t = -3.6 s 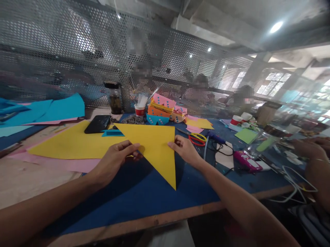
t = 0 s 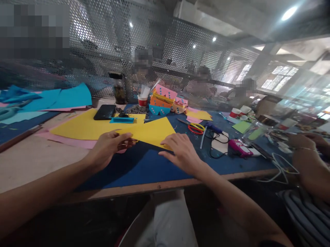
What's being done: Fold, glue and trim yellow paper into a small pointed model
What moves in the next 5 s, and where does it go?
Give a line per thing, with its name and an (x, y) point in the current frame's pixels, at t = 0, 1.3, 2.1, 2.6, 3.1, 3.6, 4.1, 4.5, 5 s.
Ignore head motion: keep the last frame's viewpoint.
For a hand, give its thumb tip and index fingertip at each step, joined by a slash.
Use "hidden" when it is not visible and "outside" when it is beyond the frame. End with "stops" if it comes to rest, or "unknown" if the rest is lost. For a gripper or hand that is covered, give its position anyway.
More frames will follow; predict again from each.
yellow paper triangle: (154, 133) (162, 154) stops
left hand: (135, 133)/(130, 137) (150, 164)/(148, 168) (150, 162)/(147, 167) (149, 163)/(147, 168) (149, 162)/(146, 167) (150, 163)/(146, 167) (142, 164)/(140, 168) (143, 164)/(138, 168) (137, 165)/(136, 169)
right hand: (161, 150)/(162, 144) (167, 163)/(168, 165) (171, 165)/(173, 167) (171, 166)/(172, 168) (164, 167)/(166, 168) (176, 165)/(177, 167) (177, 165)/(178, 167) (181, 164)/(181, 168) (185, 165)/(184, 167)

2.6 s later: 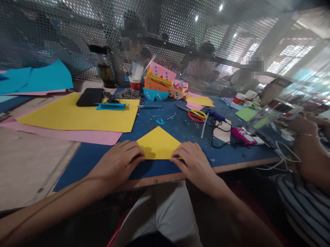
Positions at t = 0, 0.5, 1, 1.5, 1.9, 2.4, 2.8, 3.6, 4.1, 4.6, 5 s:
left hand: (144, 155)/(142, 159) (144, 154)/(142, 159) (144, 155)/(142, 159) (136, 157)/(134, 159) (136, 156)/(132, 159) (129, 159)/(129, 161) (126, 161)/(128, 162) (127, 157)/(125, 160) (125, 158)/(122, 159) (155, 157)/(154, 161) (154, 155)/(153, 161)
right hand: (168, 158)/(170, 159) (162, 158)/(163, 159) (174, 156)/(175, 158) (175, 157)/(177, 159) (180, 155)/(180, 158) (184, 156)/(184, 158) (186, 157)/(185, 159) (187, 153)/(188, 159) (185, 153)/(189, 157) (186, 152)/(188, 157) (178, 159)/(180, 158)

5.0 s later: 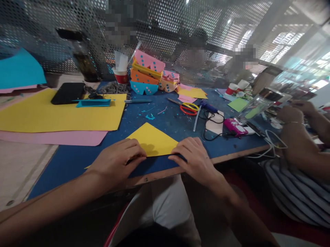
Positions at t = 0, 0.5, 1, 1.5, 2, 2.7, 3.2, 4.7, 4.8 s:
left hand: (144, 153)/(144, 159) (143, 153)/(142, 159) (143, 153)/(141, 159) (141, 153)/(140, 156) (141, 152)/(142, 156) (126, 157)/(124, 161) (110, 156)/(111, 161) (145, 153)/(140, 157) (145, 153)/(140, 157)
right hand: (169, 155)/(172, 154) (157, 154)/(160, 155) (158, 152)/(161, 155) stops

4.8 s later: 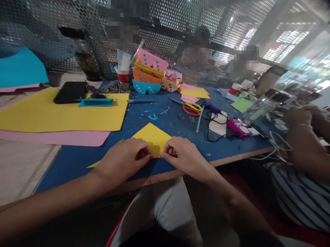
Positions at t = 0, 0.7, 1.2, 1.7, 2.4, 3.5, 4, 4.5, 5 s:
right hand: (162, 154)/(166, 155) (167, 154)/(173, 155) (174, 152)/(179, 154) (179, 154)/(183, 153) (182, 151)/(184, 152) (186, 150)/(188, 152) (188, 150)/(190, 152) (190, 149)/(192, 152) (190, 150)/(193, 151)

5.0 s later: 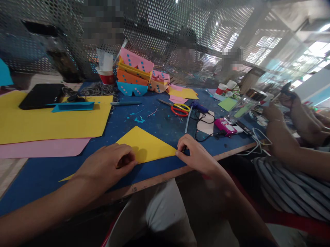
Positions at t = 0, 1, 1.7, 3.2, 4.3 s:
left hand: (134, 160)/(129, 164) (134, 160)/(130, 163) (134, 160)/(129, 163) (115, 165)/(110, 171) (85, 169)/(82, 174)
right hand: (179, 152)/(181, 153) (180, 151)/(181, 153) (184, 149)/(181, 149) (145, 157)/(150, 157) (147, 157)/(150, 157)

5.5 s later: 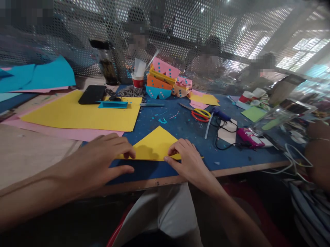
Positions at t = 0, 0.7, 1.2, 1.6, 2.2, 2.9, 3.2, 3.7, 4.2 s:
left hand: (131, 164)/(129, 159) (145, 156)/(143, 158) (153, 170)/(158, 163) (152, 167)/(159, 164) (160, 170)/(160, 170) (166, 173)/(168, 166) (165, 173)/(171, 166) (166, 172)/(171, 166) (165, 171)/(173, 162)
right hand: (167, 157)/(169, 156) (165, 157)/(169, 156) (166, 156)/(169, 156) (168, 156)/(169, 156) (171, 156)/(171, 156) (172, 156)/(172, 156) (173, 156)/(173, 157) (176, 155)/(175, 157) (176, 156)/(176, 157)

